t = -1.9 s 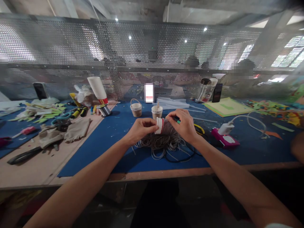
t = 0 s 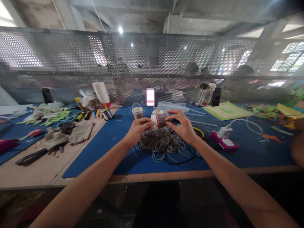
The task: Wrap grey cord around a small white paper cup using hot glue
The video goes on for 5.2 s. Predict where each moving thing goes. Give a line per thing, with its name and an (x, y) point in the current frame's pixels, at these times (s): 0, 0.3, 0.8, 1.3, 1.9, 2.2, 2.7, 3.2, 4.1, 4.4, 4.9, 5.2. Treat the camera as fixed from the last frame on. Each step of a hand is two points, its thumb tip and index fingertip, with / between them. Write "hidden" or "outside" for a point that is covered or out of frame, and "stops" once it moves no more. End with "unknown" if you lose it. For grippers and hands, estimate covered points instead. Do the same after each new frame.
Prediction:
white paper cup wrapped in grey cord: (160, 120) (158, 118) (156, 116) (156, 116) (156, 117) (155, 117) (153, 117) stops
blue hot glue gun: hidden hidden (178, 120) (181, 116) (181, 103) (174, 110) (172, 118) (168, 121) stops
left hand: (155, 123)/(155, 122) (154, 122)/(154, 121) (152, 120)/(152, 119) (152, 120)/(152, 120) (152, 121)/(152, 121) (152, 121)/(151, 121) (151, 120)/(150, 120) (149, 118)/(148, 119) stops
right hand: (168, 122)/(167, 121) (171, 119)/(168, 120) (183, 119)/(186, 122) (184, 119)/(188, 125) (179, 111)/(180, 112) (172, 118)/(171, 117) (168, 121)/(168, 123) (165, 126)/(167, 126) stops

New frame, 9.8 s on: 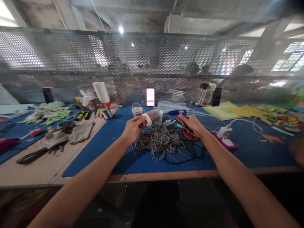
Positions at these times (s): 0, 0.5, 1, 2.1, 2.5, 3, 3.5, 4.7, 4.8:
white paper cup wrapped in grey cord: (152, 117) (153, 117) (155, 118) (156, 118) (155, 118) (158, 122) (160, 126) (161, 129) (161, 129)
blue hot glue gun: (179, 114) (181, 121) (183, 122) (183, 122) (183, 122) hidden hidden hidden hidden
left hand: (147, 117)/(146, 118) (148, 118)/(147, 117) (150, 119)/(149, 119) (150, 118)/(149, 120) (150, 118)/(149, 120) (155, 123)/(155, 123) (158, 126)/(158, 126) (158, 129)/(158, 129) (158, 129)/(158, 129)
right hand: (179, 115)/(181, 122) (180, 117)/(182, 118) (160, 130)/(160, 130) (159, 130)/(159, 127) (162, 127)/(162, 126) (165, 122)/(164, 123) stops

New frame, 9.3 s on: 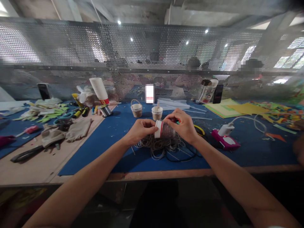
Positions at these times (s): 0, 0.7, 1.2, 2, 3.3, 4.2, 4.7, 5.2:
white paper cup wrapped in grey cord: (162, 129) (160, 123) (160, 120) (157, 118) (151, 112) stops
blue hot glue gun: hidden hidden hidden hidden hidden (177, 118) (180, 104) (175, 106)
tangled grey cord: (160, 144) (160, 141) (160, 140) stops
left hand: (159, 129)/(158, 130) (154, 121)/(154, 122) (151, 119)/(153, 118) (149, 116)/(149, 116) (144, 112)/(144, 113) (147, 114)/(146, 116) (147, 114)/(146, 117) (150, 116)/(149, 117)
right hand: (166, 120)/(165, 121) (171, 115)/(169, 117) (166, 119)/(166, 112) (170, 116)/(169, 114) (171, 119)/(171, 122) (181, 119)/(185, 122) (183, 107)/(185, 107) (172, 113)/(174, 115)

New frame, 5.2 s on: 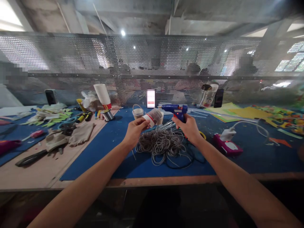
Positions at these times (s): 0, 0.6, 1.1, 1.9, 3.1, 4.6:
blue hot glue gun: (176, 111) (170, 120) (169, 121) stops
right hand: (173, 118)/(175, 120) (166, 126)/(166, 125) (166, 127)/(169, 126) (166, 127)/(169, 125) (166, 127)/(171, 127) (166, 127)/(171, 127)

